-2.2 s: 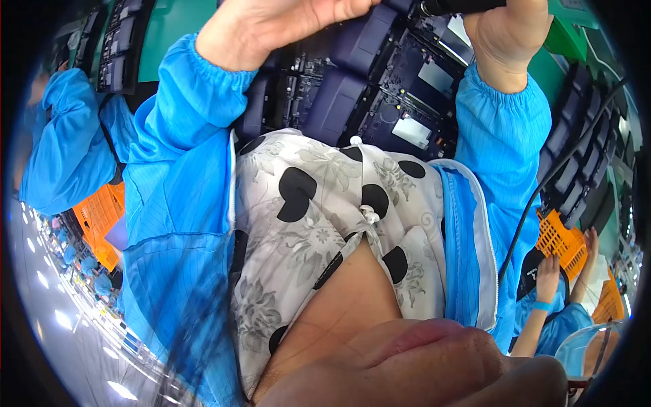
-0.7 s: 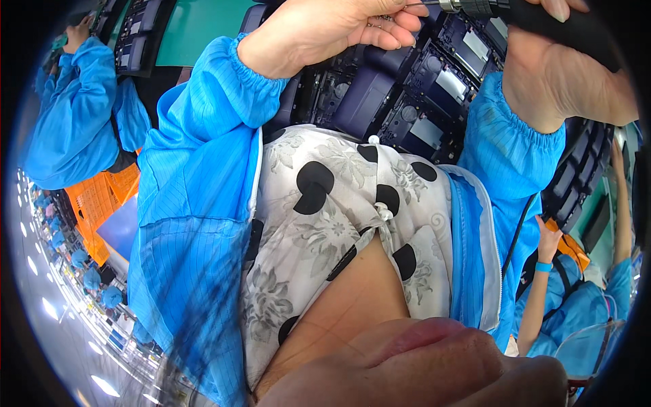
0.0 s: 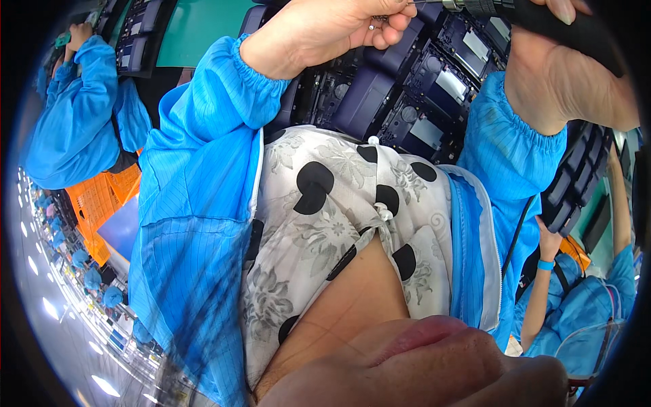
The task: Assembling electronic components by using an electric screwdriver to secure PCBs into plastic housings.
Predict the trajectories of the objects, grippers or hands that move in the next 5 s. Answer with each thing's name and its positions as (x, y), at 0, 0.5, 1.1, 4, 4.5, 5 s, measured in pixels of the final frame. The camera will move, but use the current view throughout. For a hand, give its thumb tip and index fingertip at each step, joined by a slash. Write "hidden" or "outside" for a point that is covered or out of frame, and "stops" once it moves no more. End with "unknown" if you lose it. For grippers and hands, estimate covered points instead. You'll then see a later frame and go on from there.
black and green electric screwdriver: (561, 26) (548, 26) (486, 68) hidden hidden (450, 114)
handful of small screws: (378, 20) (364, 14) hidden (366, 29) hidden hidden
left hand: outside/(409, 13) outside outside (388, 2)/(404, 18) outside/(403, 0) (421, 11)/(431, 23)

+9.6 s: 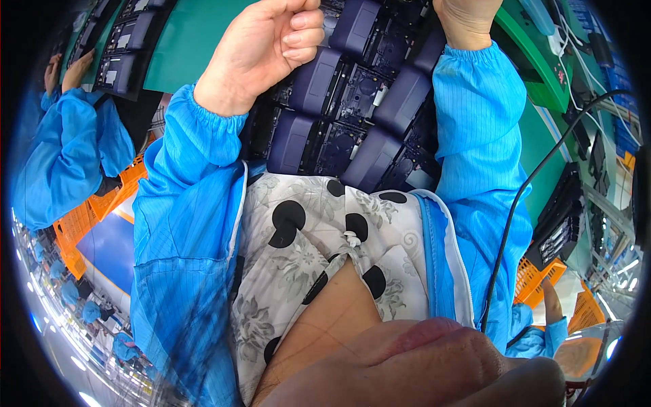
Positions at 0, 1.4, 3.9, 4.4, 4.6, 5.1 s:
black and green electric screwdriver: hidden outside hidden hidden hidden (441, 27)
left hand: outside/(305, 7) outside/(341, 19) (351, 11)/(363, 43) (353, 11)/(365, 43) (353, 11)/(364, 44) outside

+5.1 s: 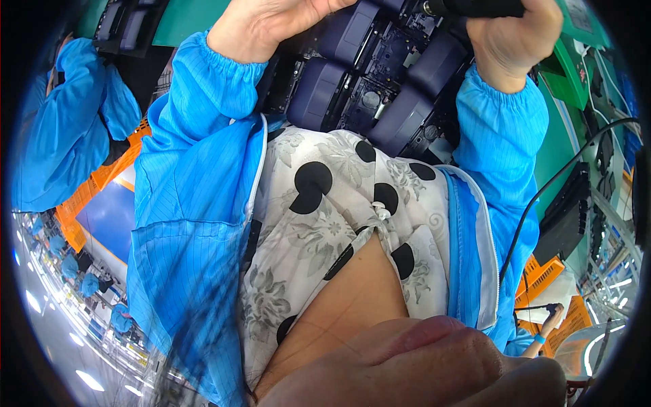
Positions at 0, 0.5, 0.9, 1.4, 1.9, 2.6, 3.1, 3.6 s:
black and green electric screwdriver: (493, 6) (477, 2) outside (556, 2) (558, 8) (560, 19) (528, 91) (434, 95)
left hand: outside outside outside outside outside/(374, 0) outside/(385, 10) outside outside

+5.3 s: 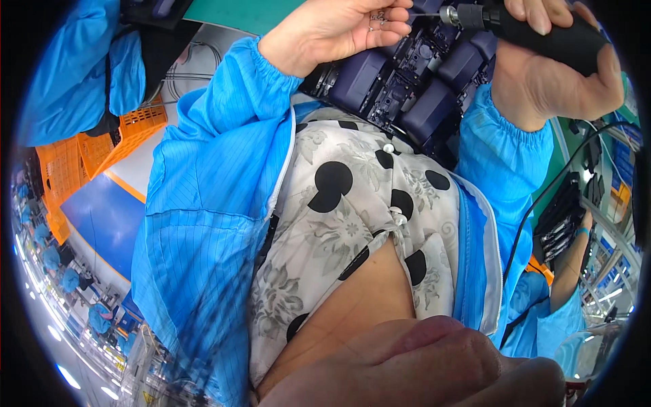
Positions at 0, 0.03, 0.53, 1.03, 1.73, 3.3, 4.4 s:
black and green electric screwdriver: (552, 37) (554, 36) (556, 32) (545, 26) (546, 32) (548, 37) hidden
left hand: outside/(403, 5) outside/(402, 5) outside/(408, 9) outside/(411, 12) outside/(412, 14) outside/(414, 17) outside

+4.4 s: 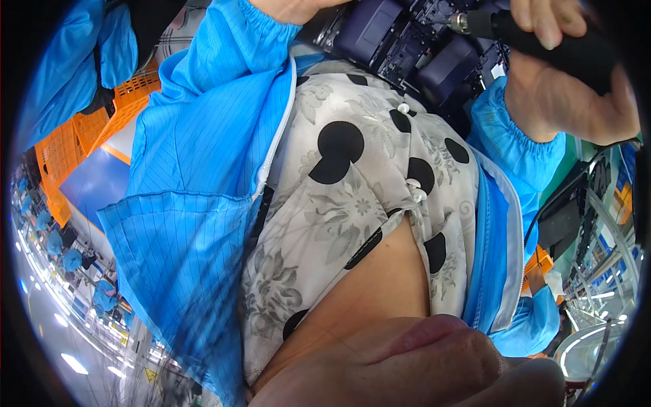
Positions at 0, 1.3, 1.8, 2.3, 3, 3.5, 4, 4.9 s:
black and green electric screwdriver: hidden (442, 22) outside hidden hidden hidden hidden hidden

